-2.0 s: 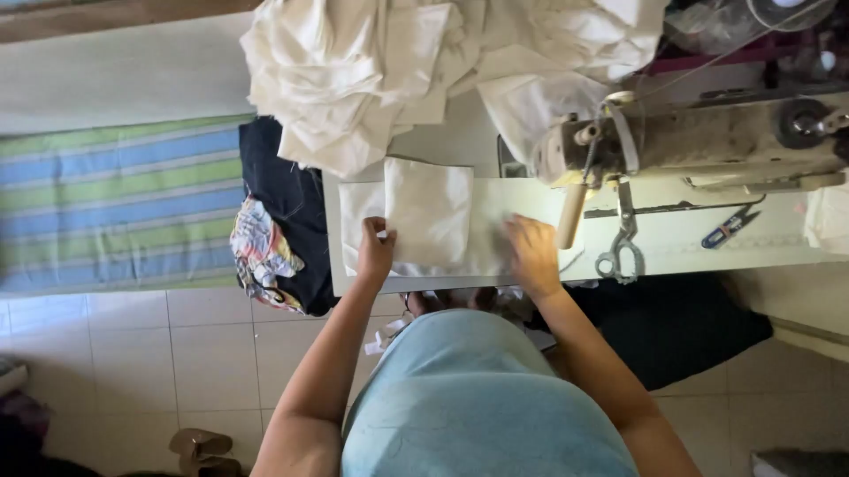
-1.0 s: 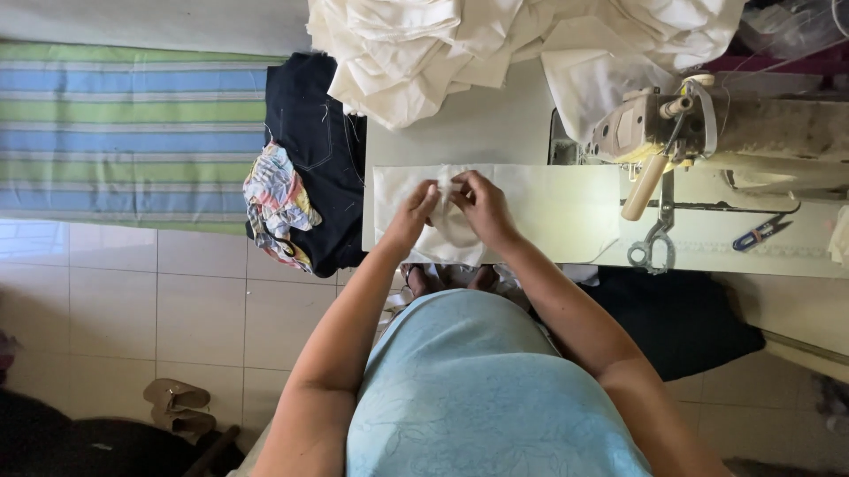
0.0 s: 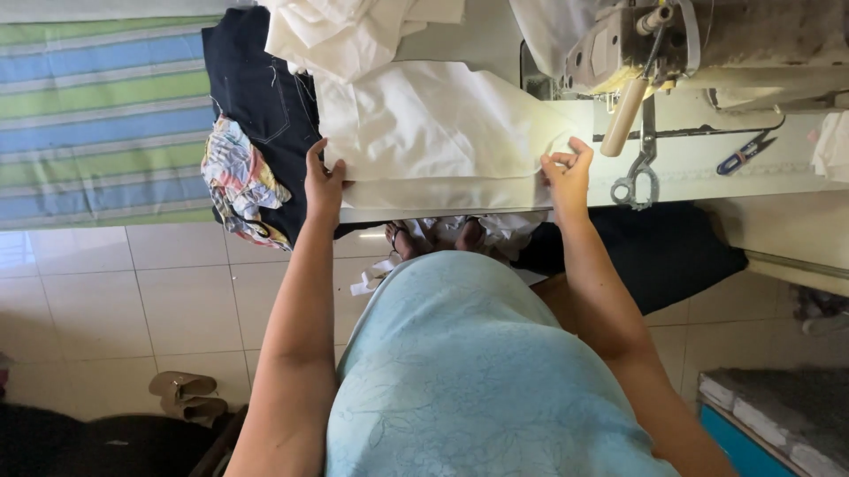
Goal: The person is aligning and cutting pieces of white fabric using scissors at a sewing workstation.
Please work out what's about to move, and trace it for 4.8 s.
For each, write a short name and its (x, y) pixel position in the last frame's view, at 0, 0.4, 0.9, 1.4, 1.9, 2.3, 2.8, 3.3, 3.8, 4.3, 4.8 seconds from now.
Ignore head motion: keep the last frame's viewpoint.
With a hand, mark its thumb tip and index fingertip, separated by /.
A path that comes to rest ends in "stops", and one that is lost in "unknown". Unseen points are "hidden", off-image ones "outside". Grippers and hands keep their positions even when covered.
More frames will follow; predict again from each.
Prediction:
white fabric piece: (444, 123) (456, 137) (452, 147) (461, 149) (460, 153) (458, 160) (446, 162) (446, 161) (449, 162) (439, 170) (444, 175)
left hand: (335, 162)/(321, 142) (339, 175)/(338, 162) (348, 195)/(347, 182) (344, 201)/(345, 185) (393, 171)/(388, 141) (397, 172)/(391, 142) (394, 179)/(386, 148) (397, 177)/(389, 146) (432, 174)/(439, 143) (410, 167)/(402, 134) (455, 173)/(461, 139)
right hand: (546, 156)/(573, 142) (586, 186)/(581, 163) (541, 193)/(533, 174) (555, 206)/(547, 195) (535, 198)/(532, 183) (562, 198)/(584, 175) (577, 165)/(581, 152) (582, 170)/(587, 141) (587, 177)/(594, 141) (526, 165)/(529, 140) (551, 145)/(558, 137)

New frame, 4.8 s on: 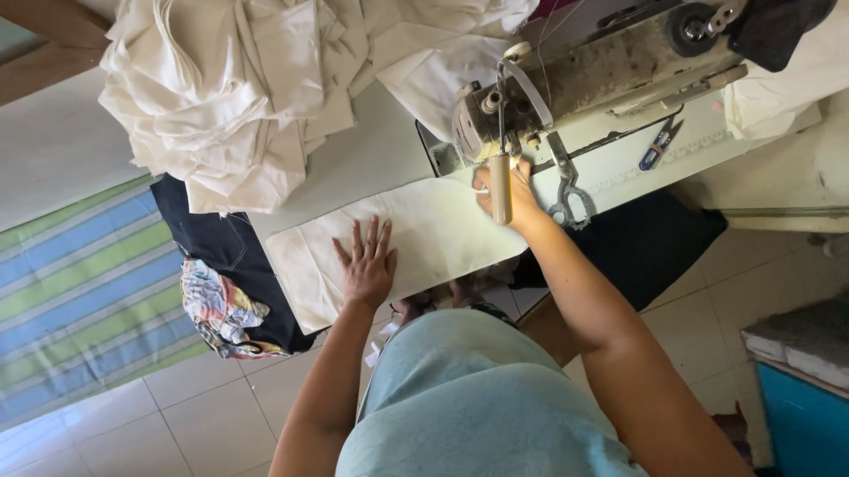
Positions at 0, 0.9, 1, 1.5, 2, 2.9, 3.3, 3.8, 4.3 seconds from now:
white fabric piece: (431, 86) (431, 86) (431, 86) (437, 67) (343, 180) (350, 250) (376, 235) (388, 238) (399, 234)
left hand: (396, 251)/(390, 221) (387, 226)/(382, 203) (392, 181)/(390, 159) (394, 33)/(391, 33) (300, 211)/(300, 202) (280, 303)/(271, 301) (276, 277)/(278, 278) (285, 281)/(285, 287) (300, 285)/(291, 288)
right hand: (478, 196)/(481, 187) (481, 200)/(488, 186) (480, 201)/(488, 187) (482, 205)/(488, 185) (379, 212)/(372, 186) (459, 248)/(467, 230) (486, 221)/(494, 190) (488, 238)/(506, 211) (496, 243)/(514, 219)

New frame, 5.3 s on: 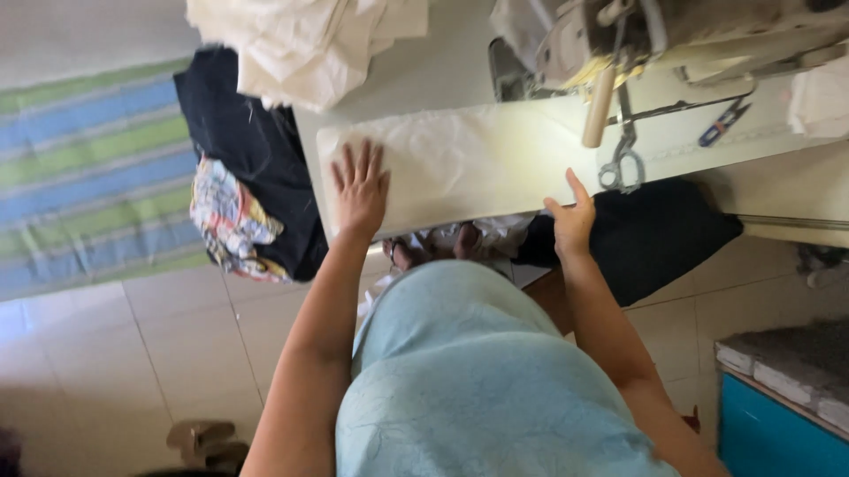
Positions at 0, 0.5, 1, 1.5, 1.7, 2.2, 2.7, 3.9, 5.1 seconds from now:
white fabric piece: (458, 166) (465, 164) (471, 155) (502, 150) (502, 150) (502, 150) (502, 150) (502, 150) hidden
white fabric piece: outside outside outside outside outside outside outside (422, 156) (436, 171)
left hand: (385, 173)/(379, 147) (390, 172)/(380, 141) (389, 171)/(379, 140) (346, 167)/(327, 143) (408, 105)/(413, 89) outside outside (383, 163)/(371, 157) (331, 225)/(326, 209)
right hand: (543, 199)/(570, 169) (576, 161)/(571, 136) (598, 157)/(597, 122) (548, 140)/(559, 118) (560, 162)/(557, 142) (551, 142)/(553, 143) (555, 152)/(555, 132) (429, 176)/(429, 169) (547, 190)/(559, 172)

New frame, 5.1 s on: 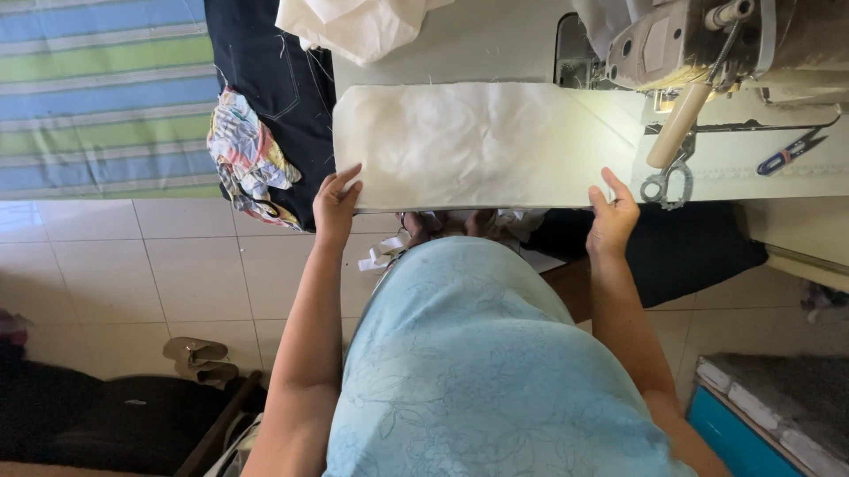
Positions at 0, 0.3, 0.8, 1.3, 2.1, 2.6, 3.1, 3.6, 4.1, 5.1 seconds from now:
metal tailor scissors: (675, 167) (675, 167) (675, 167) (675, 167) (675, 155) (676, 156) (593, 267) (573, 253) (576, 245) (574, 227)
white fabric piece: (480, 146) (481, 147) (492, 147) (476, 146) (481, 146) (481, 146) (481, 146) (470, 143) (469, 148) (461, 153)
left hand: (361, 184)/(358, 167) (364, 184)/(359, 163) (424, 152)/(431, 136) (520, 145)/(538, 117) (519, 142)/(523, 108) (515, 147)/(521, 112) (527, 158)/(539, 126) (530, 162)/(539, 130) (529, 171)/(539, 138) (556, 177)/(566, 140)
right hand: (593, 187)/(611, 169) (592, 193)/(611, 175) (597, 186)/(639, 163) (615, 164)/(624, 129) (661, 186)/(685, 173) (660, 200)/(673, 192) (588, 306)/(578, 305) (558, 284)/(560, 290) (560, 274)/(562, 284) (563, 252)/(553, 268)

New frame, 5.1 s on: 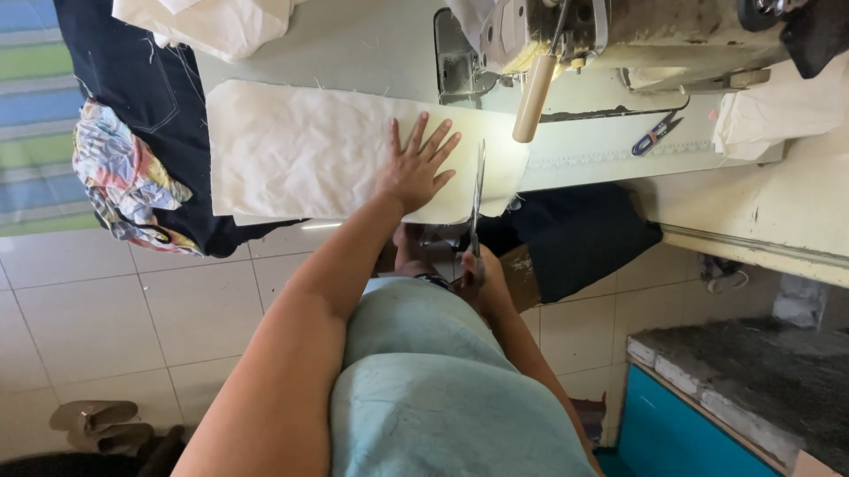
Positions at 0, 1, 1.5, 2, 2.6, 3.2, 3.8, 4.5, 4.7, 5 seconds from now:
metal tailor scissors: (476, 220) (471, 211) (480, 215) (561, 139) (560, 158) (560, 158) (560, 158) (560, 158) (560, 158) (560, 142)
white fabric piece: (356, 155) (344, 170) (342, 164) (308, 119) (357, 122) (357, 147) (343, 115) stops
left hand: (454, 172)/(458, 136) (447, 195)/(453, 159) (442, 190)/(448, 155) (430, 134)/(433, 101) (239, 122)/(288, 113) (244, 182)/(233, 164) (318, 140)/(307, 104) (313, 138)/(307, 100) (387, 155)/(410, 122) (409, 153)/(420, 122)
right hand: (467, 245)/(464, 264) (453, 240)/(463, 257) (457, 242)/(468, 257) (544, 178)/(559, 169) (375, 197)/(383, 160) (451, 166)/(466, 138) (406, 148)/(401, 111) (448, 149)/(449, 117) (450, 145)/(451, 114) (552, 177)/(567, 159)

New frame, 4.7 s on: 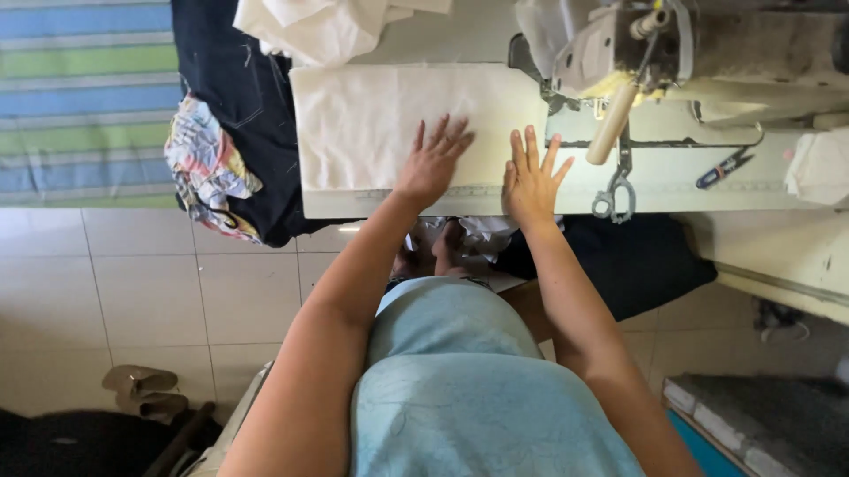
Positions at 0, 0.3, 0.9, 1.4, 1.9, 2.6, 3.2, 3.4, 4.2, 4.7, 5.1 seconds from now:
metal tailor scissors: (620, 179) (620, 168) (590, 224) (512, 242) (508, 236) (506, 236) (502, 228) (501, 235) (501, 234) (499, 225) (496, 222)
white fabric piece: (418, 129) (418, 129) (418, 129) (418, 129) (415, 129) (412, 140) (411, 151) (410, 152) (407, 159) (402, 167) (394, 176)
left hand: (449, 165)/(475, 135) (469, 165)/(484, 137) (473, 180)/(505, 182) (476, 179)/(504, 186) (477, 180)/(503, 187) (490, 190)/(492, 149) (488, 207)/(489, 164) (489, 206)/(489, 164) (481, 167)/(486, 144) (494, 177)/(499, 139) (490, 190)/(495, 153)
right hand: (511, 160)/(515, 131) (608, 201)/(626, 185) (568, 248)/(572, 250) (499, 275)/(508, 287) (495, 266)/(504, 282) (488, 260)/(499, 278) (485, 254)/(493, 273) (477, 268)/(492, 280) (480, 266)/(495, 279) (478, 256)/(491, 274) (476, 251)/(489, 264)

